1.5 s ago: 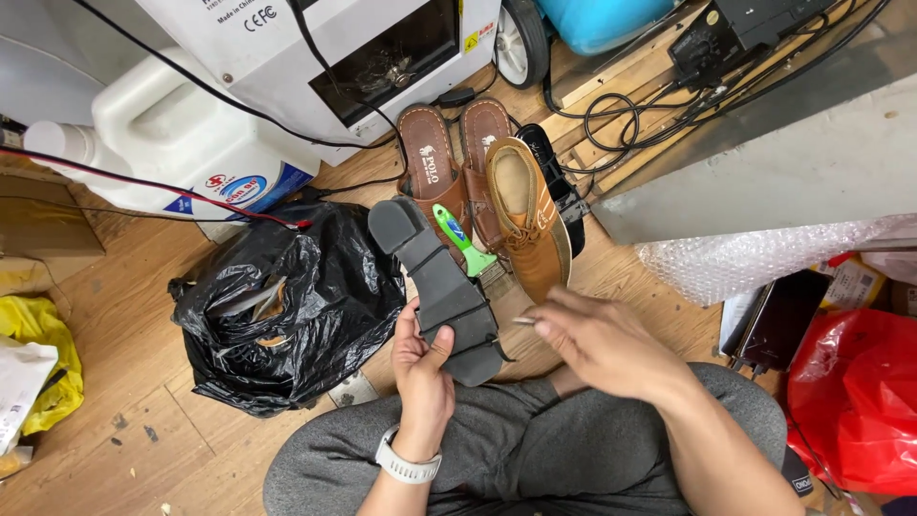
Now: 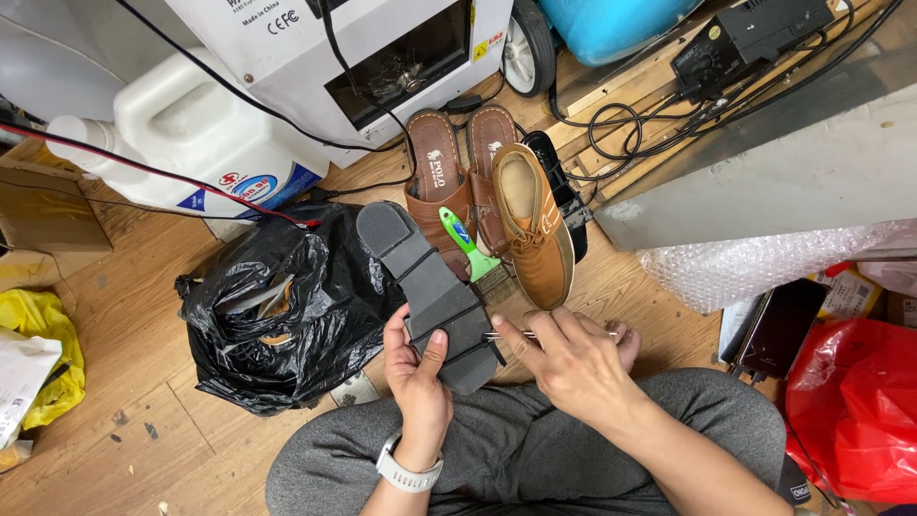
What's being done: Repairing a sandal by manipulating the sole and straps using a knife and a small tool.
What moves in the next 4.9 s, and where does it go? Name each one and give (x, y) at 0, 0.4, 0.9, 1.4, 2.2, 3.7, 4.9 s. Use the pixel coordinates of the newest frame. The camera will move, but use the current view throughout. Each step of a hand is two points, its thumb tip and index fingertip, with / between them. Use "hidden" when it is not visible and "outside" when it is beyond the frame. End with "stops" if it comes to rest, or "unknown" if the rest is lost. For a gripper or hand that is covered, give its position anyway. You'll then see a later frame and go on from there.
black sandal: (430, 297) (439, 298) (432, 296) (433, 298) (446, 300) (435, 297) (493, 307)
thin metal tool: (527, 335) (530, 324) (534, 330) (528, 331) (541, 321) (526, 331) hidden
left hand: (442, 336)/(415, 304) (449, 339)/(423, 305) (442, 337)/(415, 304) (446, 338)/(418, 307) (451, 341)/(428, 306) (442, 335)/(422, 302) (464, 348)/(487, 353)
right hand: (541, 347)/(498, 316) (536, 323)/(506, 299) (551, 346)/(507, 313) (539, 344)/(505, 316) (519, 328)/(513, 304) (496, 343)/(498, 342) (504, 337)/(507, 345)

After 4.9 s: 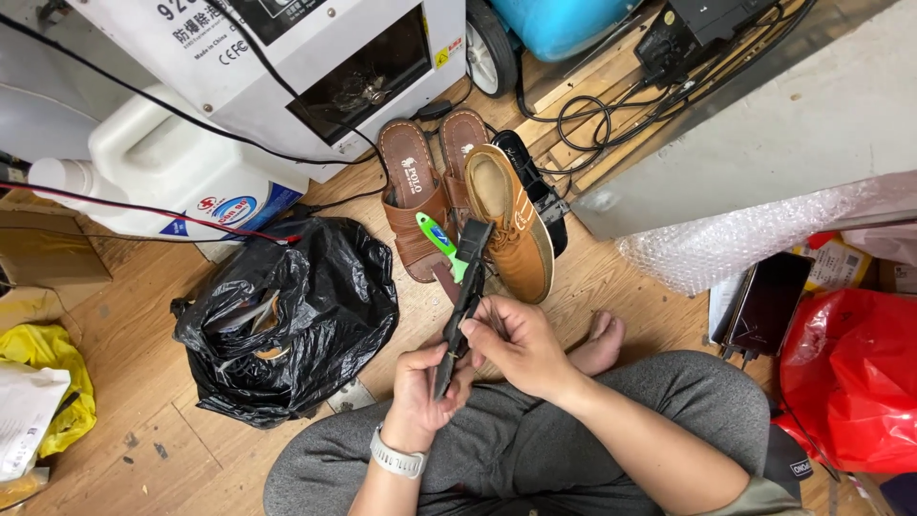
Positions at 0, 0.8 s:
black sandal: (463, 304) (445, 300)
left hand: (441, 346)/(465, 349) (434, 354)/(457, 332)
right hand: (470, 332)/(473, 339) (479, 379)/(476, 381)

